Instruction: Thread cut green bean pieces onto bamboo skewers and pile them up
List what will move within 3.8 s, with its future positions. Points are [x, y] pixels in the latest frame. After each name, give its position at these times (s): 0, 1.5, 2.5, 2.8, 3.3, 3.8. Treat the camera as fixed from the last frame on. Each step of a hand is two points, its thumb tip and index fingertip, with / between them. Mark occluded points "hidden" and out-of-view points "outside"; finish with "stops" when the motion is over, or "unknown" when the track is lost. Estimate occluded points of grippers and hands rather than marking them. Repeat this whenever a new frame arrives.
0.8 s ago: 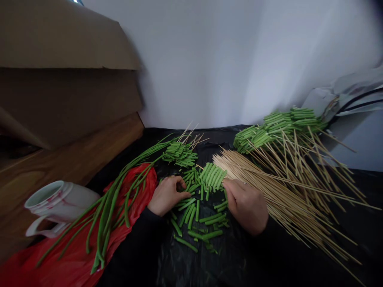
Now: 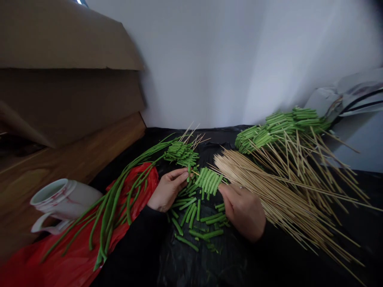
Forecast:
cut green bean piece: [189, 175] [191, 175] [196, 179] [197, 179] [197, 179] [200, 176]
left hand: [191, 174]/[191, 170] [193, 177]/[191, 175] [196, 177]/[195, 179] [197, 177]/[197, 180] [199, 178]/[198, 179] [185, 176]/[183, 177]

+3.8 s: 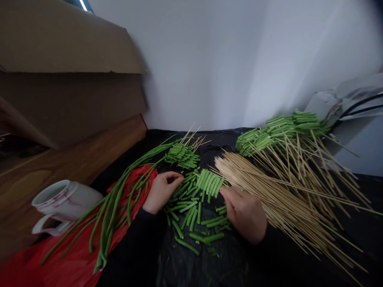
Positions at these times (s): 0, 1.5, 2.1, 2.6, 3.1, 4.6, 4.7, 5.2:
cut green bean piece: [181, 179] [188, 177] [191, 178] [193, 176] [196, 177] [199, 174] stops
cut green bean piece: hidden hidden hidden hidden hidden hidden [189, 186] [193, 178]
left hand: [186, 178]/[184, 179] [189, 175]/[190, 175] [193, 177]/[193, 179] [192, 177]/[192, 177] [194, 179]/[194, 180] [192, 187]/[189, 189] [190, 187]/[188, 189] [194, 179]/[194, 174]

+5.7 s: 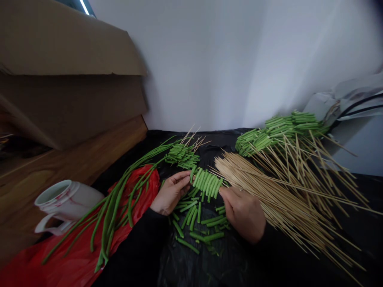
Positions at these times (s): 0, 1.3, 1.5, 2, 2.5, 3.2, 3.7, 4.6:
bamboo skewer loaded with green beans: [208, 183] [206, 186] [207, 186] [206, 186] [206, 186] [193, 170] [178, 148] [178, 148]
cut green bean piece: [192, 176] [193, 177] [193, 178] [195, 179] [194, 179] [181, 174] hidden hidden
left hand: [192, 179]/[192, 173] [191, 178]/[191, 175] [192, 179]/[191, 177] [194, 180]/[193, 178] [193, 180]/[192, 179] [182, 173]/[178, 173] [171, 152]/[167, 154] [172, 151]/[168, 150]
right hand: [226, 195]/[219, 194] [224, 197]/[217, 199] [224, 198]/[218, 199] [225, 198]/[219, 200] [225, 197]/[218, 195] [232, 189]/[222, 177] [230, 189]/[220, 179] [261, 174]/[259, 175]

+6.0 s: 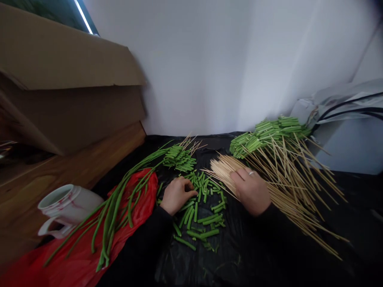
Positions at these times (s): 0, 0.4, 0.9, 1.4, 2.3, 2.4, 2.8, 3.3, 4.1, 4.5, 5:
bamboo skewer: [219, 176] [211, 177] [202, 182] [203, 183] [203, 188] [203, 187] [203, 186] [201, 188] [207, 178] [207, 179] [205, 182]
cut green bean piece: hidden [192, 185] [187, 177] [187, 177] [197, 186] [198, 185] [199, 183] [200, 185] [203, 177] [202, 177] [201, 179]
left hand: [197, 193]/[193, 191] [194, 186]/[192, 187] [188, 178]/[188, 176] [188, 178]/[188, 176] [199, 186]/[199, 185] [199, 186]/[199, 185] [199, 184]/[199, 185] [201, 186]/[201, 189] [187, 176]/[190, 173] [188, 181]/[190, 179] [188, 176]/[188, 171]
right hand: [235, 178]/[233, 181] [228, 185]/[222, 179] [221, 193]/[214, 183] [221, 193]/[215, 183] [219, 197]/[213, 192] [219, 196]/[213, 192] [220, 196]/[213, 188] [218, 196]/[212, 192] [224, 190]/[218, 182] [225, 191]/[218, 182] [223, 194]/[216, 186]

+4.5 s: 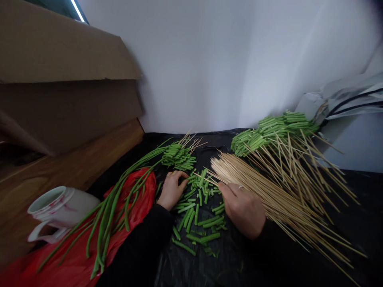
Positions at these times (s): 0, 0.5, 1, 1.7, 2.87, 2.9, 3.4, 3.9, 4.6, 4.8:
bamboo skewer: [207, 179] [205, 183] [205, 184] [204, 183] [203, 184] [203, 184] [203, 186] [202, 187] [200, 190] [198, 187]
cut green bean piece: [202, 178] [201, 180] [201, 181] [201, 181] [201, 181] [201, 182] [200, 183] [200, 184] [206, 187] [207, 185]
cut green bean piece: [188, 179] [188, 173] [189, 174] [190, 174] [190, 174] [190, 174] [191, 176] [197, 183] [203, 186] [204, 185]
left hand: [188, 181]/[190, 178] [188, 177]/[188, 171] [189, 178]/[189, 173] [189, 178]/[188, 173] [189, 178]/[188, 175] [189, 178]/[188, 175] [191, 181]/[191, 179] [196, 185]/[195, 183] [202, 192]/[202, 190] [206, 193]/[205, 189]
right hand: [227, 192]/[219, 183] [225, 196]/[217, 187] [224, 196]/[217, 187] [223, 195]/[216, 187] [223, 197]/[216, 188] [223, 197]/[216, 188] [223, 199]/[215, 191] [222, 199]/[214, 192] [219, 200]/[212, 193] [216, 199]/[211, 192]

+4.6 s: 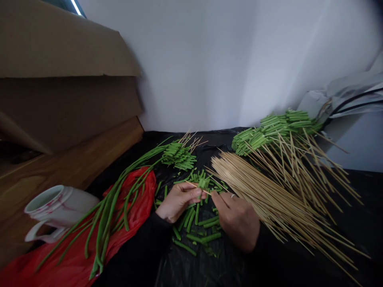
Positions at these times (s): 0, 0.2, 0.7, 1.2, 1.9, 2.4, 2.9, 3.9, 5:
bamboo skewer: [200, 189] [198, 186] [213, 170] [212, 171] [202, 182] [202, 182] [201, 183] [202, 185] [200, 187]
cut green bean piece: [206, 187] [207, 185] [221, 174] [220, 175] [210, 186] [210, 186] [210, 186] [210, 189] [207, 188]
cut green bean piece: [203, 185] [204, 184] [218, 172] [217, 173] [206, 185] [207, 184] [207, 185] [207, 188] [204, 187]
cut green bean piece: hidden hidden hidden [204, 197] [187, 175] [188, 174] [188, 176] [189, 178] [200, 183]
left hand: [202, 191]/[202, 189] [206, 192]/[205, 189] [218, 235]/[209, 219] [205, 199]/[206, 201] [187, 178]/[188, 174] [189, 178]/[187, 174] [187, 178]/[186, 175] [190, 181]/[188, 179] [201, 189]/[199, 188]
right hand: [219, 199]/[212, 193] [217, 198]/[211, 191] [234, 185]/[226, 177] [232, 186]/[225, 177] [224, 196]/[216, 188] [224, 196]/[216, 187] [223, 198]/[216, 188] [223, 200]/[216, 192] [221, 198]/[213, 192]

